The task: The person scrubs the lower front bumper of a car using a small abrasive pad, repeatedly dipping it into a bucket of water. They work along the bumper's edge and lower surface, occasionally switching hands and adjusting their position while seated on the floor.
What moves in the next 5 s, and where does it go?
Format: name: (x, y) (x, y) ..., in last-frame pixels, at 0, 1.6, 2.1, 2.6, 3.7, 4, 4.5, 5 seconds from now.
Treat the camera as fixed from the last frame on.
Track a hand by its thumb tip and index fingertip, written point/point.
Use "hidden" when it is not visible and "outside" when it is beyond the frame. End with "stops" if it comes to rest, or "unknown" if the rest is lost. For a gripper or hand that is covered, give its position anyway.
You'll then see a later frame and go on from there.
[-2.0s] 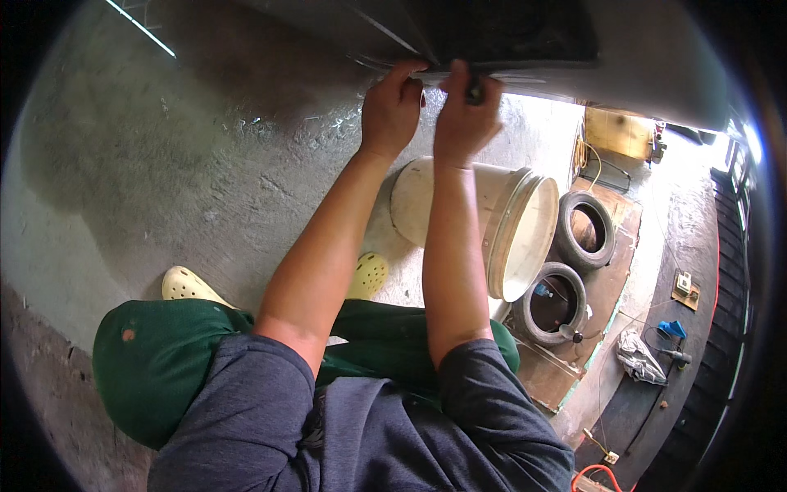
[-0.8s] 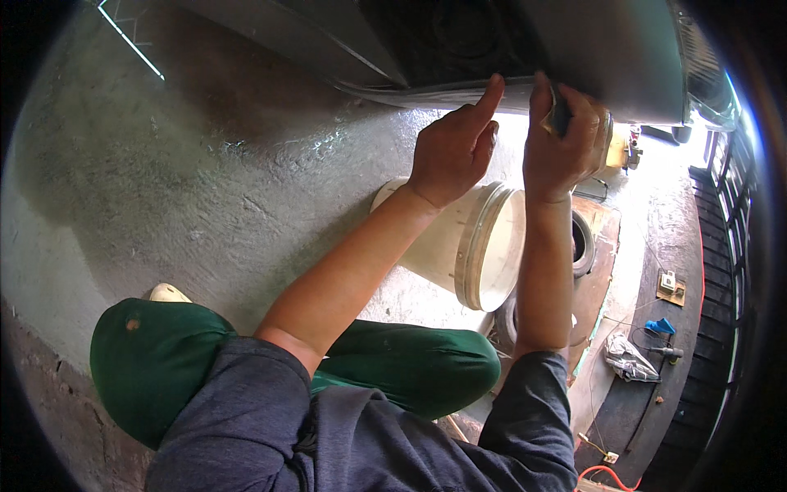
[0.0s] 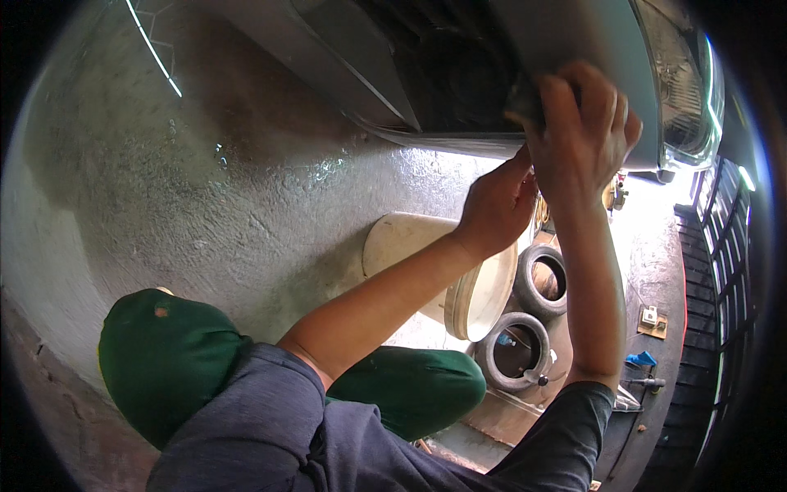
small black abrasive pad: (526, 103) (557, 148) (545, 216) (463, 204) (456, 202) (453, 203) (460, 197) (453, 208)
left hand: (532, 182)/(537, 141) (542, 201)/(537, 136) (485, 181)/(509, 138) (433, 176)/(439, 133) (403, 172)/(394, 128) (404, 157)/(393, 127) (440, 187)/(446, 177) (449, 189)/(455, 182)
right hand: (535, 113)/(540, 81) (547, 138)/(567, 121) (537, 206)/(550, 212) (463, 204)/(466, 196) (459, 203)/(461, 192) (456, 202)/(458, 193) (443, 199)/(461, 185) (461, 200)/(457, 183)

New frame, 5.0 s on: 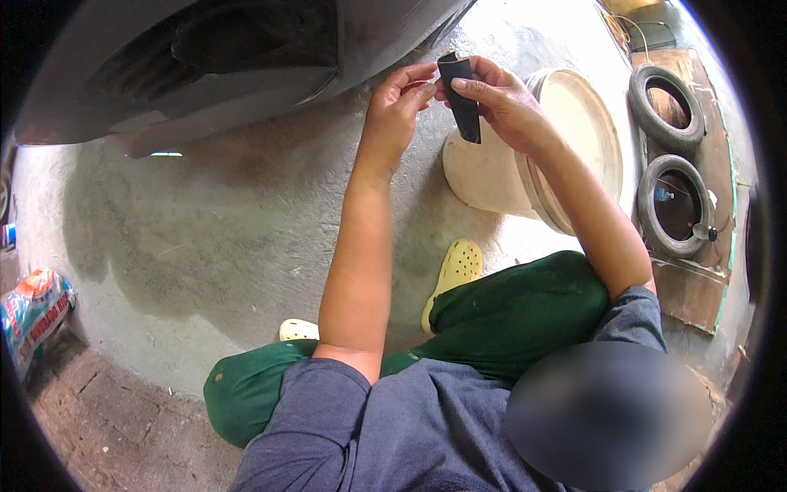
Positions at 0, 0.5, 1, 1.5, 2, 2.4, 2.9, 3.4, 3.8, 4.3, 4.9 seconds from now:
small black abrasive pad: (460, 96) (475, 122) (422, 101) (454, 107) (449, 115) (461, 94) (342, 79) (341, 73) (341, 69) (343, 72) (349, 43)
left hand: (431, 83)/(438, 69) (431, 102)/(450, 79) (399, 79)/(403, 82) (446, 86)/(446, 75) (452, 91)/(451, 87) (473, 91)/(471, 85) (351, 80)/(343, 78) (345, 72)/(339, 69) (346, 69)/(341, 66) (348, 70)/(341, 68) (358, 47)/(345, 42)
right hand: (453, 85)/(447, 68) (463, 100)/(438, 68) (461, 109)/(432, 82) (453, 104)/(456, 90) (463, 88)/(463, 80) (484, 88)/(481, 85) (489, 74)/(488, 46) (488, 74)/(489, 46) (488, 78)/(486, 50) stops

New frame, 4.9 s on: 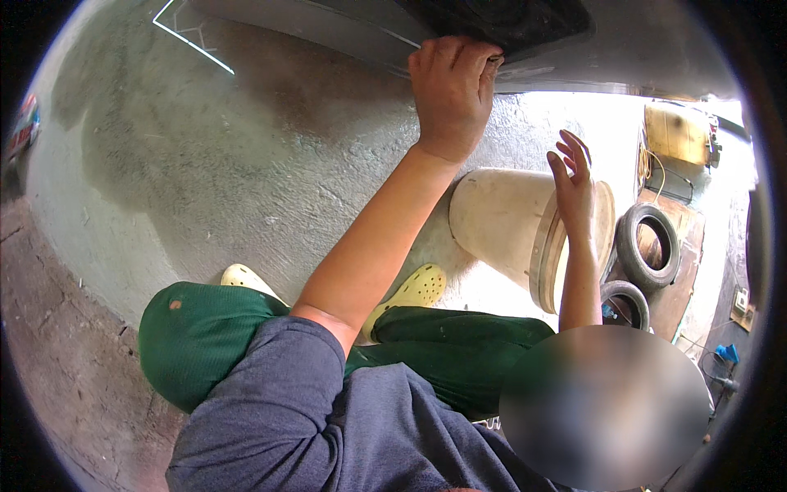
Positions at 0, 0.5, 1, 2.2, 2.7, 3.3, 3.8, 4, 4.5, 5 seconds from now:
small black abrasive pad: (494, 58) (523, 50) (566, 37) hidden hidden (523, 122) (591, 100) (607, 106) (541, 161) (577, 217)
left hand: (496, 66)/(494, 55) (526, 54)/(522, 46) (565, 43)/(566, 24) (534, 110)/(536, 52) (503, 112)/(495, 59) (525, 123)/(472, 70) (599, 113)/(508, 61) (616, 122)/(564, 54) (560, 141)/(541, 103) (531, 124)/(526, 116)
right hand: (552, 154)/(561, 133) (549, 154)/(557, 133) (548, 155)/(556, 133) (543, 154)/(550, 133) (541, 154)/(547, 137) (545, 153)/(549, 136) (551, 163)/(555, 142) (546, 165)/(549, 139) (549, 169)/(567, 122) (566, 205)/(566, 184)

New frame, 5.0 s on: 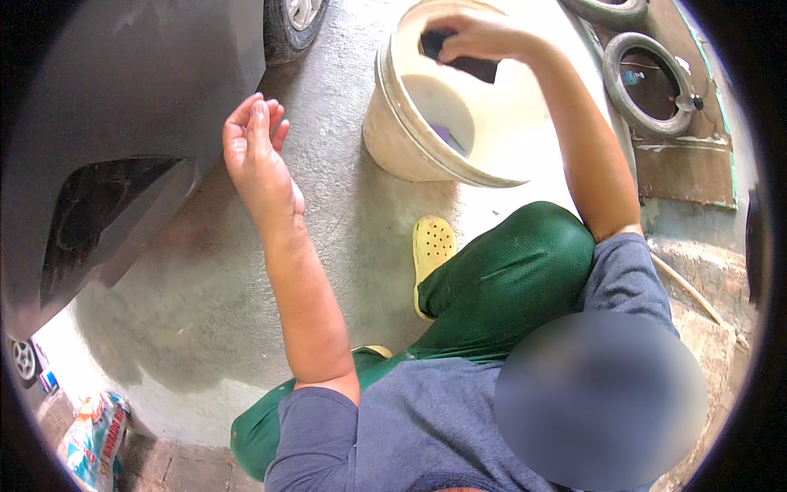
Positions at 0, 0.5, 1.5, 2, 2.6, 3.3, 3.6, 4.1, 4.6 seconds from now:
small black abrasive pad: (457, 54) (457, 108) (217, 107) (227, 99) (224, 104) (220, 100) (211, 101) (196, 89) (247, 91)
left hand: (253, 106)/(254, 99) (201, 154)/(199, 145) (172, 165)/(173, 161) (163, 152)/(196, 155) (191, 137)/(209, 147) (218, 125)/(208, 142) (221, 122)/(212, 140) (207, 121)/(211, 143) (210, 120)/(227, 138)
right hand: (429, 61)/(410, 44) (432, 103)/(439, 105) (193, 111)/(206, 88) (206, 108)/(218, 88) (201, 115)/(219, 84) (192, 117)/(213, 88) (183, 109)/(198, 86) (155, 108)/(183, 68) (226, 109)/(245, 76)

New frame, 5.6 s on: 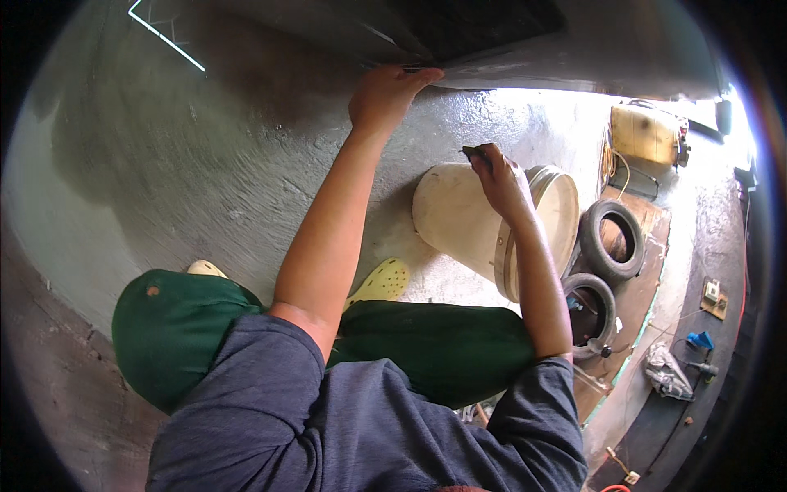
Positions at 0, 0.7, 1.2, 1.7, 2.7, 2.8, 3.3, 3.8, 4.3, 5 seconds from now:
small black abrasive pad: (477, 156) (488, 150) (529, 209) (509, 190) (436, 131) (442, 139) (453, 125) (461, 133) (462, 132) (455, 127)
left hand: (444, 78)/(411, 96) (457, 103)/(419, 70) (413, 84)/(398, 59) (391, 90)/(376, 65) (421, 131)/(428, 119) (429, 119)/(437, 110) (449, 112)/(445, 109) (459, 118)/(457, 113) stops
right hand: (477, 159)/(475, 152) (479, 157)/(488, 136) (518, 197)/(515, 189) (499, 197)/(500, 198) (458, 138)/(449, 122) (478, 133)/(463, 116) (467, 125)/(459, 113) (475, 116)/(467, 121) (477, 111)/(470, 118) (462, 125)/(460, 121)

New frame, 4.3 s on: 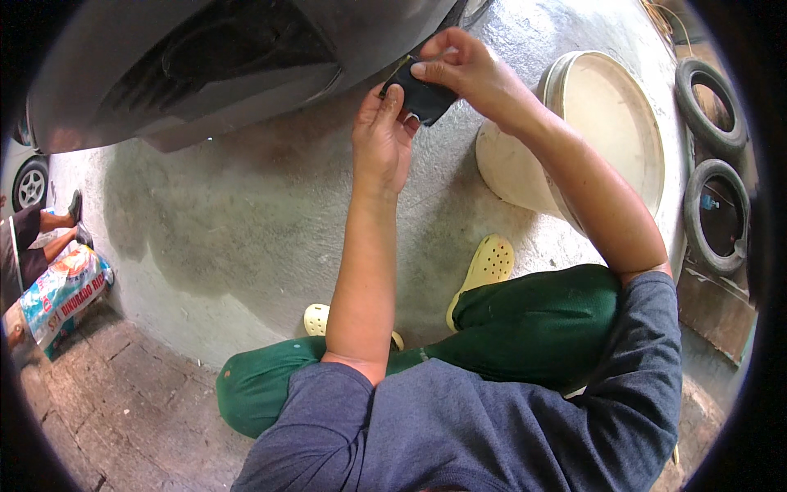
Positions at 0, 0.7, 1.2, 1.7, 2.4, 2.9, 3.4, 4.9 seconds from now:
small black abrasive pad: (421, 92) (411, 93) (406, 101) (328, 80) (321, 85) (325, 74) (333, 72) (300, 96)
left hand: (391, 84)/(400, 75) (396, 82)/(400, 80) (403, 90)/(406, 87) (326, 90)/(322, 83) (329, 90)/(323, 83) (334, 83)/(329, 76) (334, 81)/(331, 77) (303, 98)/(297, 93)
right hand: (415, 63)/(423, 71) (413, 87)/(417, 81) (410, 84)/(419, 85) (412, 94)/(411, 77) (404, 102)/(403, 85) (403, 103)/(403, 88) (411, 112)/(406, 98) (419, 116)/(416, 102)

